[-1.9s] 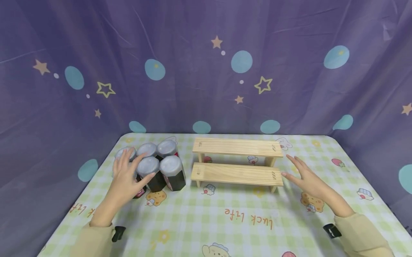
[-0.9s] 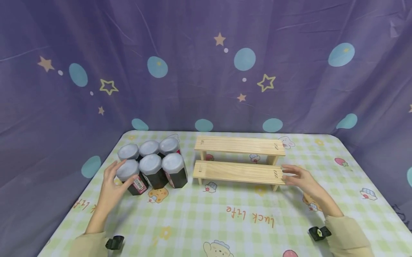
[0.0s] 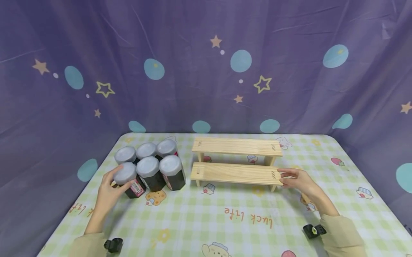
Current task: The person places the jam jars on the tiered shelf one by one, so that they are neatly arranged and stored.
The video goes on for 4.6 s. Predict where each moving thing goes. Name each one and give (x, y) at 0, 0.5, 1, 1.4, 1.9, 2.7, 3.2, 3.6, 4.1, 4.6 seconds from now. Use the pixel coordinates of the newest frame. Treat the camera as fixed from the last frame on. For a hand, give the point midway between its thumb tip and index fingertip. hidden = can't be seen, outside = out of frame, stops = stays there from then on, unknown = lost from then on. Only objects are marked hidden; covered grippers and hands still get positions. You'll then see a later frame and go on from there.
dark jam jar with grey lid: (129, 180) (129, 180) (129, 180) (126, 180) (117, 171) (124, 150) (145, 145) (164, 140) (190, 137) (213, 135)
left hand: (123, 173) (123, 173) (123, 174) (119, 174) (111, 163) (116, 141) (137, 135) (159, 131) (186, 128) (211, 126)

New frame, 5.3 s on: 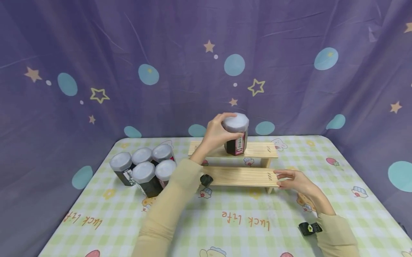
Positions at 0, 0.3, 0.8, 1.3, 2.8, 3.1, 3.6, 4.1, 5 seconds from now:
dark jam jar with grey lid: (236, 134) (242, 134) (252, 135) (257, 137) stops
left hand: (235, 124) (242, 124) (252, 125) (257, 128) (249, 128) (244, 134) (236, 147) (220, 158) (180, 168)

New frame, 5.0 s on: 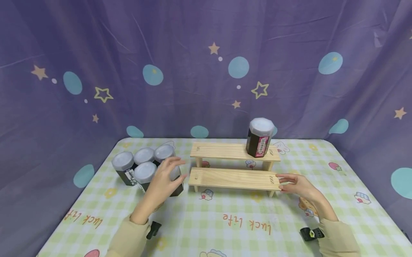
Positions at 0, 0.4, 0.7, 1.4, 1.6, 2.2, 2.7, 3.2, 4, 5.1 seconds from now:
left hand: (182, 169) (159, 171) (148, 172) (142, 174) (141, 174) (142, 175) (144, 175) (144, 175) (144, 176) (140, 174)

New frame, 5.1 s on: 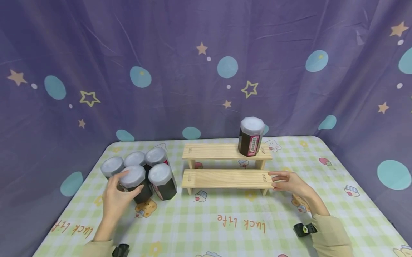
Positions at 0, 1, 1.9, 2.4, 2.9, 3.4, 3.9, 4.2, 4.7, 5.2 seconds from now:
dark jam jar with grey lid: (136, 184) (131, 167) (145, 151) (162, 147) (176, 142) (190, 141) (206, 139) (213, 138) (219, 139) (221, 138)
left hand: (131, 179) (125, 162) (138, 145) (157, 140) (172, 136) (187, 133) (202, 132) (210, 131) (217, 132) unknown

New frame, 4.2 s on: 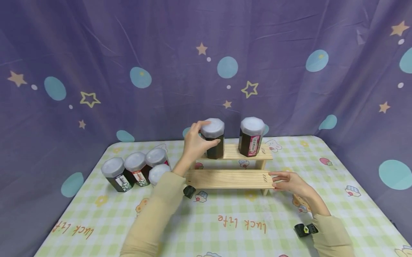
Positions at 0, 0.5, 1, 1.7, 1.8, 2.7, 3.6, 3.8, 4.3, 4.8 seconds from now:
dark jam jar with grey lid: (213, 138) (219, 139) (221, 139) stops

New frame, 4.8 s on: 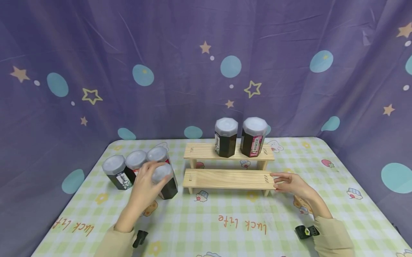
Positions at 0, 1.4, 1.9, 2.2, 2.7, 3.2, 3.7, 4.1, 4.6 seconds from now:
dark jam jar with grey lid: (165, 181) (165, 181) (165, 180) (165, 180) (165, 179) (166, 179) (165, 178) (166, 175) (171, 166)

